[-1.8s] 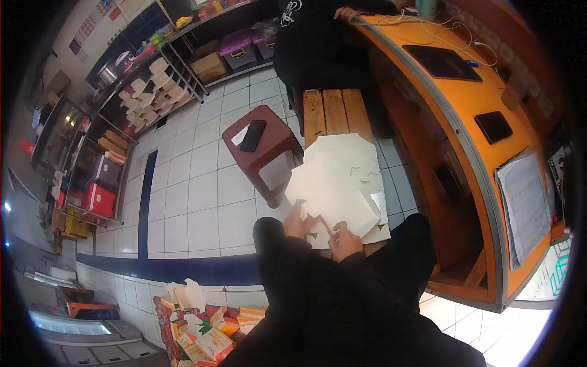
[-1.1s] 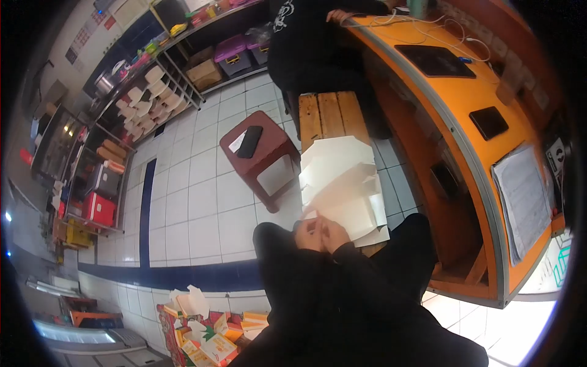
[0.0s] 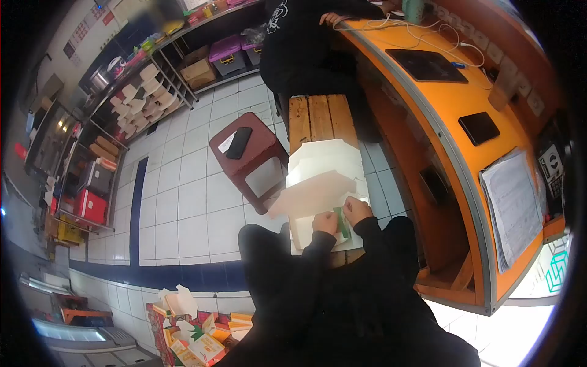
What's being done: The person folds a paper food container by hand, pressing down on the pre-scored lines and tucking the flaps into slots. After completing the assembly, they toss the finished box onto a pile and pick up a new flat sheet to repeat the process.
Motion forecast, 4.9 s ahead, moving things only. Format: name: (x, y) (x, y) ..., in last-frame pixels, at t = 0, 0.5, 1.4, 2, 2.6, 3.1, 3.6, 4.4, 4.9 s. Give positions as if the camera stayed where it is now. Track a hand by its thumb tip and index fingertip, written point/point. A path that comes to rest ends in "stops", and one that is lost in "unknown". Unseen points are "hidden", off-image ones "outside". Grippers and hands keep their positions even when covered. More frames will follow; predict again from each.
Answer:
paper food box: (327, 160) (327, 160) (327, 160) (327, 160) (326, 197) stops
left hand: (334, 211)/(333, 213) (284, 229)/(275, 226) (240, 243)/(231, 239) (301, 222)/(289, 212) (302, 225)/(290, 214) (304, 226)/(296, 217) (318, 230)/(315, 219) (352, 219)/(350, 212) (329, 218)/(328, 207)
right hand: (344, 203)/(348, 204) (363, 213)/(363, 214) (361, 211)/(374, 202) (367, 213)/(374, 212) (373, 208)/(378, 207) (371, 209)/(375, 206) (352, 225)/(352, 214) (363, 227)/(364, 225) (362, 225)/(365, 223)

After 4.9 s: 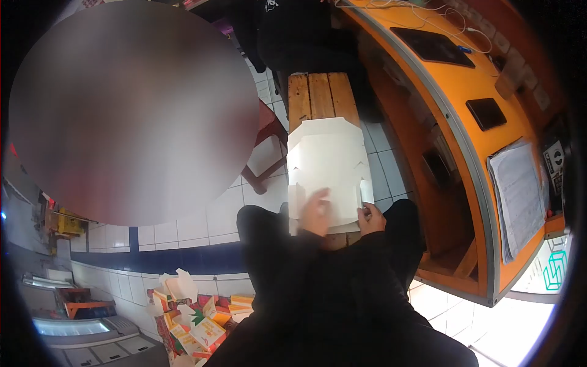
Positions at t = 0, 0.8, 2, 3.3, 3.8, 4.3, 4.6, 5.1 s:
paper food box: (328, 178) (320, 180) (318, 181) (328, 185) (318, 192) (322, 191) (323, 191) (325, 199)
left hand: (327, 198)/(326, 187) (305, 194)/(309, 190) (305, 197)/(311, 196) (304, 199)/(297, 201) (344, 196)/(342, 203) (342, 194)/(342, 200) (344, 193)/(344, 200) (292, 206)/(283, 203)
right hand: (361, 206)/(364, 204) (365, 203)/(367, 201) (326, 220)/(330, 217) (351, 160)/(355, 159) (347, 185)/(351, 189) (347, 183)/(352, 188) (347, 185)/(353, 190) (358, 198)/(360, 197)

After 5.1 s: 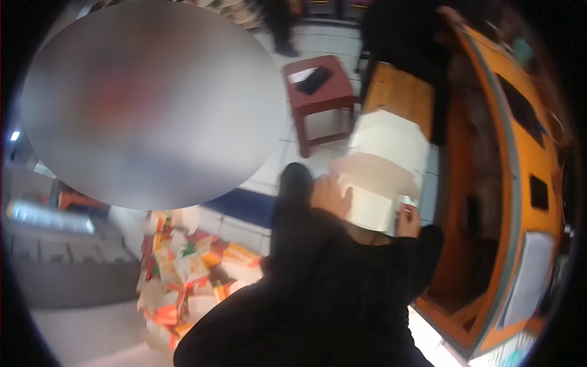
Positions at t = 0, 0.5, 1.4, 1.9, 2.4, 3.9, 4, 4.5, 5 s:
paper food box: (372, 191) (149, 193) hidden hidden hidden hidden hidden hidden hidden
paper food box: (391, 139) (391, 139) (391, 139) (396, 173) (399, 175) (402, 175) (409, 175) (397, 175) (396, 167)
left hand: (348, 184)/(340, 177) (155, 226)/(153, 230) (351, 176)/(343, 164) (359, 186)/(355, 166) (367, 208)/(374, 184) (384, 186)/(384, 178) (357, 166)/(351, 161) (366, 182)/(371, 180) (369, 176)/(363, 171)
right hand: (401, 204)/(403, 205) (404, 200)/(403, 200) (406, 211)/(421, 206) (412, 211)/(423, 204) (391, 213)/(400, 201) (408, 217)/(409, 216) (411, 218)/(413, 218) (412, 217)/(414, 215) (372, 228)/(379, 218)

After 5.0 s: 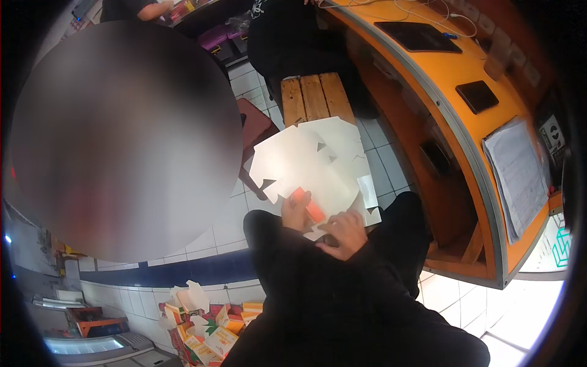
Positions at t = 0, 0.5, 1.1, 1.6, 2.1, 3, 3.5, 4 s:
paper food box: (306, 178) (318, 177) (318, 182) (331, 188) (323, 188) (312, 199) (222, 231) outside
left hand: (306, 192)/(301, 189) (323, 200)/(318, 199) (292, 196)/(294, 201) (311, 204)/(307, 206) (314, 199)/(309, 196) (334, 190)/(336, 196) (229, 229)/(223, 225) (225, 288)/(216, 291)
right hand: (326, 236)/(326, 224) (332, 221)/(337, 220) (318, 217)/(320, 213) (308, 213)/(307, 202) (354, 162)/(359, 159) (339, 193)/(347, 193) (360, 190)/(362, 189) (352, 192)/(354, 191)

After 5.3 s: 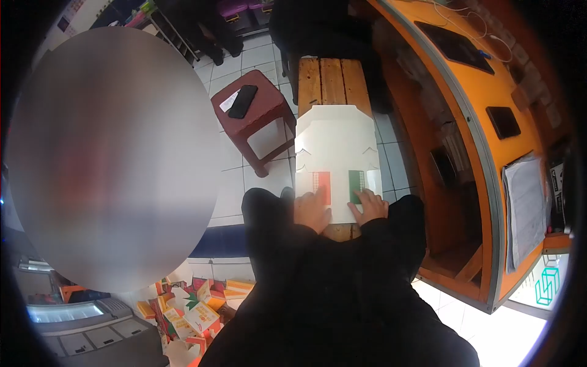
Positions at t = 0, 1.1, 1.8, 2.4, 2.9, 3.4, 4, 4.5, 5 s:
paper food box: (337, 163) (342, 165) (331, 170) (326, 171) (316, 164) (321, 165) (327, 171) (336, 177) (334, 174)
left hand: (327, 207)/(320, 184) (364, 196)/(363, 187) (312, 181)/(319, 183) (318, 186)/(315, 180) (321, 184)/(315, 181) (327, 187)/(322, 183) (294, 180)/(296, 178) (316, 195)/(313, 194) (308, 187)/(302, 187)
right hand: (354, 201)/(358, 188) (370, 201)/(372, 198) (374, 196)/(376, 192) (374, 197)/(379, 191) (334, 213)/(338, 211) (341, 212)/(345, 215) (327, 215)/(332, 214) (323, 199)/(324, 195) (377, 156)/(383, 150)

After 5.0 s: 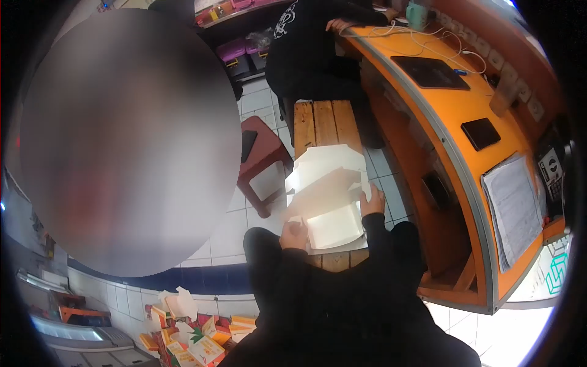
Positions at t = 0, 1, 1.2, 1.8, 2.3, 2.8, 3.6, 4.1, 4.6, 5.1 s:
paper food box: (327, 207) (313, 219) (311, 221) hidden hidden hidden hidden hidden hidden hidden
paper food box: (325, 160) (325, 160) (325, 160) (325, 160) (325, 160) (325, 160) (318, 202) (312, 199) (321, 202) (323, 203)
left hand: (305, 223)/(300, 223) (334, 217)/(332, 218) (298, 231)/(289, 226) (156, 324)/(154, 327) (281, 224)/(267, 218) (310, 231)/(296, 216) (301, 222)/(292, 217) (321, 242)/(309, 222) (345, 218)/(340, 215) (348, 221)/(347, 215)
right hand: (367, 188)/(373, 182) (342, 216)/(346, 217) (361, 218)/(363, 218) (350, 213)/(351, 213) (362, 226)/(371, 215) (362, 227)/(377, 214) (380, 216)/(379, 215) (343, 237)/(347, 224) (355, 236)/(350, 224) (355, 234)/(356, 231)

